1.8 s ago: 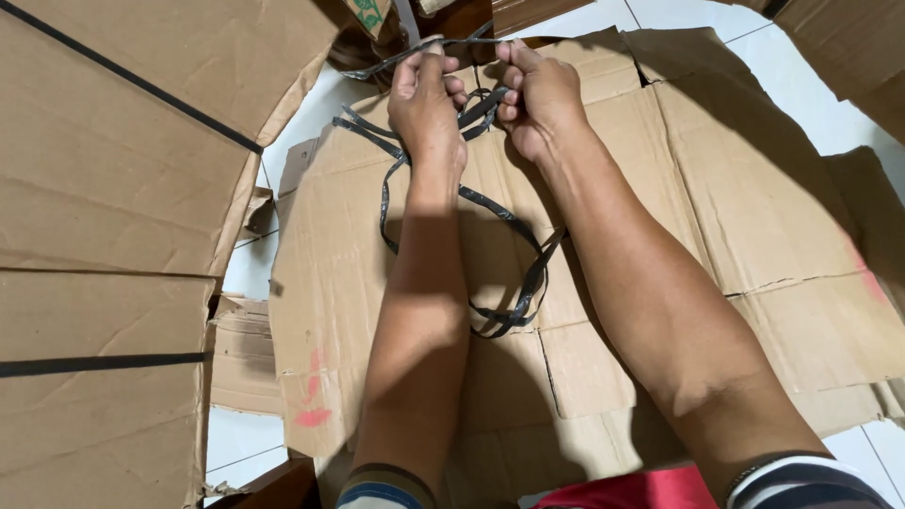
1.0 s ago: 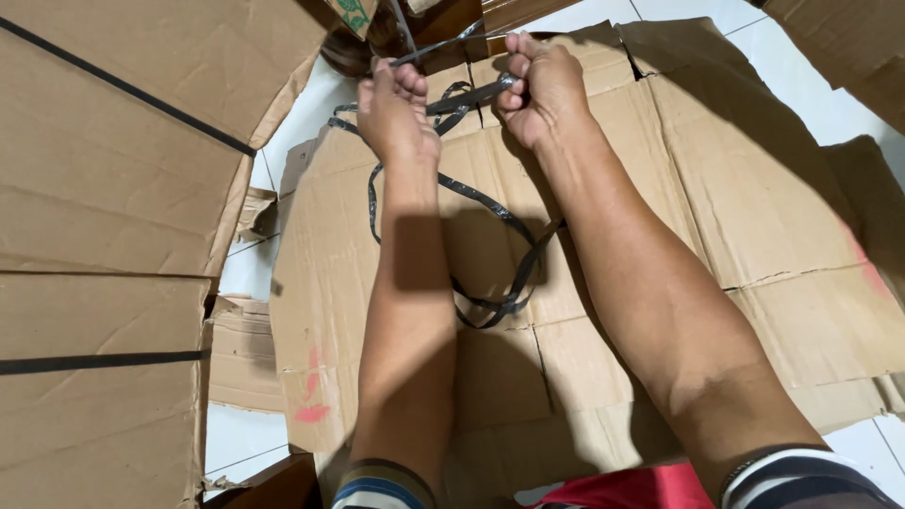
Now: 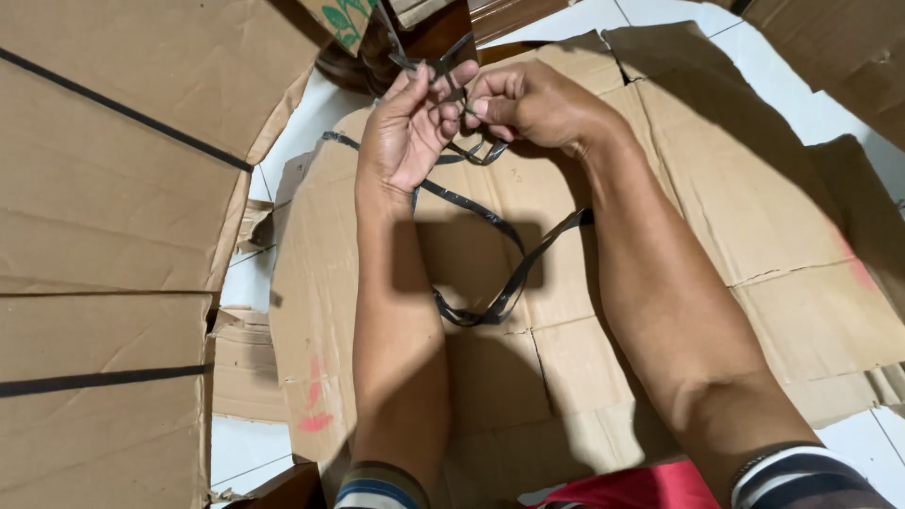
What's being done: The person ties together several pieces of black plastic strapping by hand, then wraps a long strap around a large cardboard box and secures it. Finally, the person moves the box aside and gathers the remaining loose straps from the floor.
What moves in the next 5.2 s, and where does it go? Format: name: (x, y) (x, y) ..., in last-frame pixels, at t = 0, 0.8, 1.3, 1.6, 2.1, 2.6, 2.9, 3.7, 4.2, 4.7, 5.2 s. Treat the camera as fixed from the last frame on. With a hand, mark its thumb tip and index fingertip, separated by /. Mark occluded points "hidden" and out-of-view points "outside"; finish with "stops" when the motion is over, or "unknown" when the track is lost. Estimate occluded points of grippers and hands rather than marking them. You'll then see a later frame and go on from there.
left hand: (429, 70)/(427, 82) (486, 110)/(470, 132) (420, 73)/(428, 73) (439, 88)/(448, 77) (435, 68)/(441, 71) (428, 66)/(435, 73) (433, 67)/(438, 72) (420, 67)/(407, 60) (444, 75)/(429, 58) (449, 79)/(431, 61) (450, 85)/(455, 90)
right hand: (474, 113)/(476, 125) (462, 79)/(465, 94) (463, 49)/(473, 59) (450, 84)/(428, 57) (459, 67)/(436, 70) (461, 88)/(456, 78) (463, 79)/(455, 66) (461, 66)/(443, 69) (462, 73)/(463, 77) (463, 63)/(480, 78) (478, 58)/(477, 68)

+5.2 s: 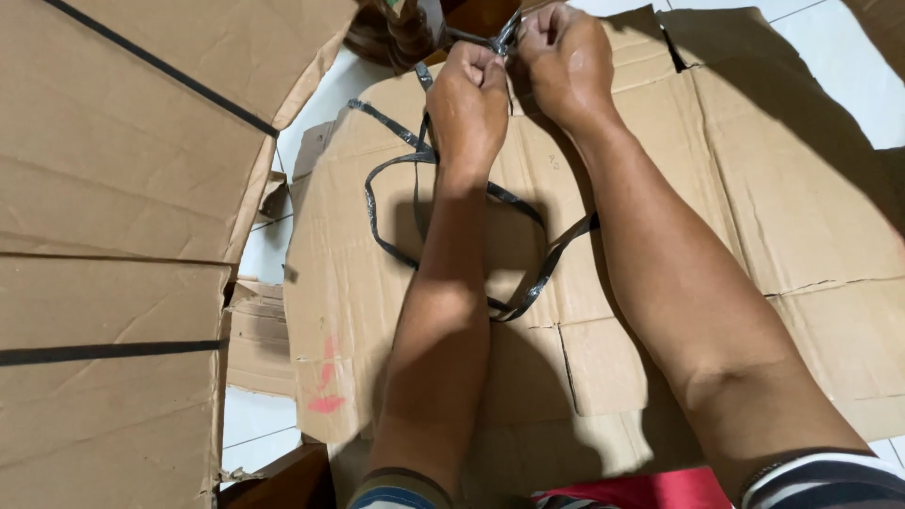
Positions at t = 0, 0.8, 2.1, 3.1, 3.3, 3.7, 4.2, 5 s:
long black plastic strap: (518, 202) (512, 201) (513, 207) (511, 219) (513, 282) (497, 262) (493, 258) (484, 247)
left hand: (493, 63)/(498, 69) (478, 73)/(490, 58) (491, 95)/(495, 102) (521, 254)/(514, 270) (523, 352)/(517, 371) (438, 252)/(431, 203) (442, 24)/(440, 7) (467, 77)/(440, 35)
right hand: (527, 35)/(524, 46) (498, 17)/(511, 31) (480, 37)/(472, 54) (483, 34)/(465, 58) (508, 55)/(511, 44) (544, 22)/outside outside/(520, 0) (538, 45)/(522, 14)

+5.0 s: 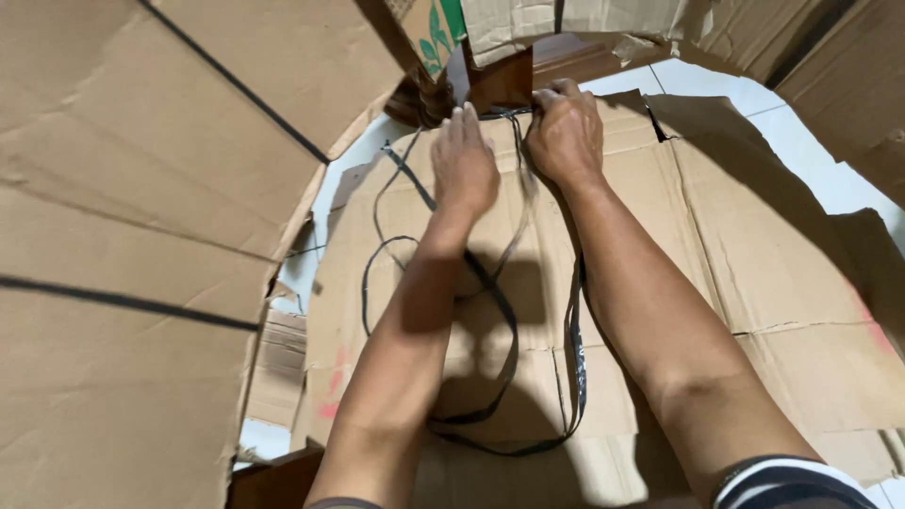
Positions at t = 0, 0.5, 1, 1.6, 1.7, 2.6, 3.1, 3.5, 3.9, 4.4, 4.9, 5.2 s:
long black plastic strap: (492, 286) (516, 301) (536, 399) (561, 457) outside outside outside outside outside outside outside outside
left hand: (486, 138)/(466, 105) (543, 391)/(508, 328) (529, 394)/(525, 357) (523, 422)/(527, 400) (521, 429)/(533, 405) outside (590, 484)/(587, 460) (570, 484)/(598, 470) (569, 479)/(586, 457) (571, 489)/(590, 459) (565, 485)/(587, 451) (580, 506)/(586, 452)
right hand: (548, 117)/(535, 93) (549, 100)/(551, 119) (500, 318)/(504, 298) (600, 389)/(575, 390) (601, 436)/(571, 436) outside outside outside outside outside outside (601, 502)/outside

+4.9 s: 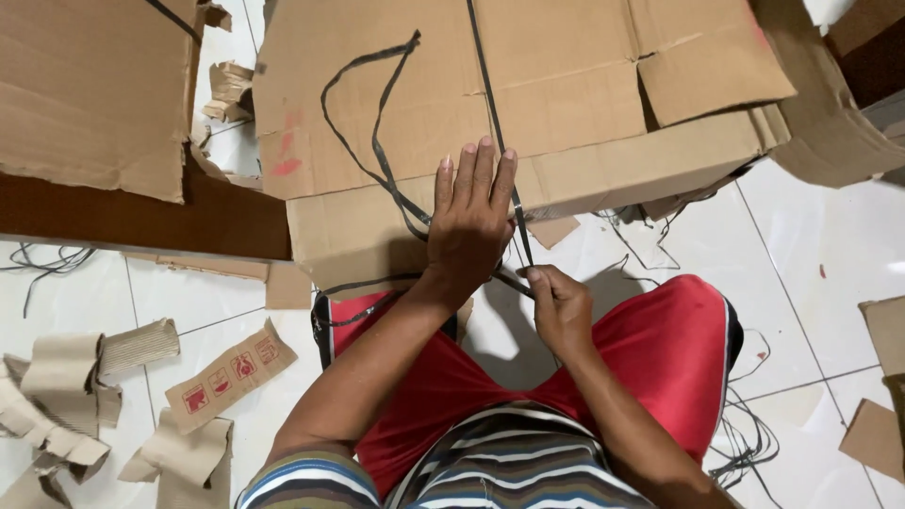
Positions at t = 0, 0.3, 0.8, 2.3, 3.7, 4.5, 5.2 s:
long black plastic strap: (520, 283) (517, 277) (437, 236) (466, 234) (479, 234) (485, 238) (531, 241)
left hand: (496, 208)/(510, 153) (509, 226)/(508, 152) (512, 186)/(514, 159) (511, 183)/(507, 198) (526, 193)/(514, 197) (521, 193)/(510, 199) (522, 199)/(513, 200)
right hand: (534, 265)/(520, 279) (533, 247)/(530, 278) (524, 219)/(519, 243) (524, 209)/(524, 210) (541, 228)/(535, 235) (546, 222)/(541, 233) (529, 248)/(518, 256)

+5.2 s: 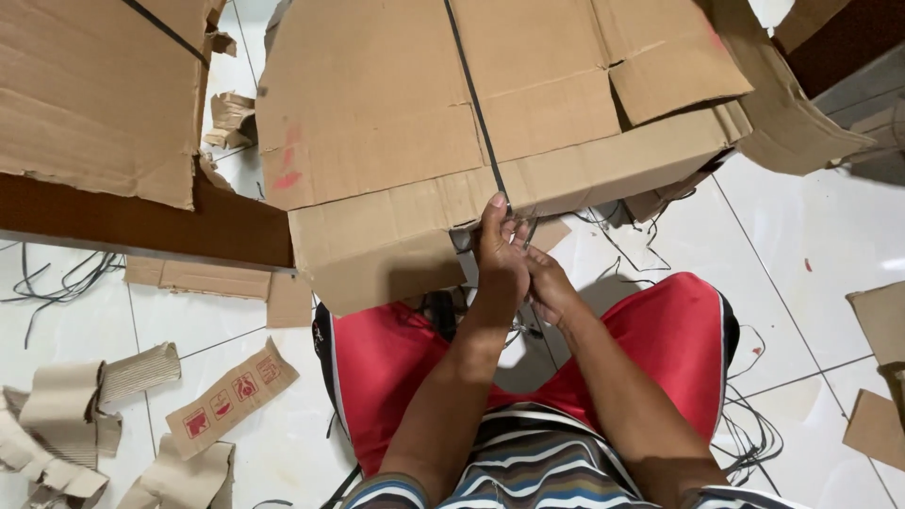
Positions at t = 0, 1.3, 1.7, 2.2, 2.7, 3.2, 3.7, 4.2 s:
long black plastic strap: (518, 240) (578, 284) (519, 277) (500, 287) (491, 310) (492, 313) (486, 306) (469, 289)
left hand: (504, 197)/(499, 202) (451, 207)/(459, 215) (363, 218)/(376, 217) (350, 215)/(372, 214) (354, 220)/(375, 220) (348, 221)/(372, 219) (347, 216)/(373, 213) (350, 224)/(375, 220)
right hand: (517, 249)/(507, 257) (621, 259)/(617, 267) (537, 290)/(536, 300) (518, 292)/(511, 301) (519, 339)/(527, 358) (520, 326)/(537, 308) (515, 361)/(515, 352) (473, 346)/(477, 304)

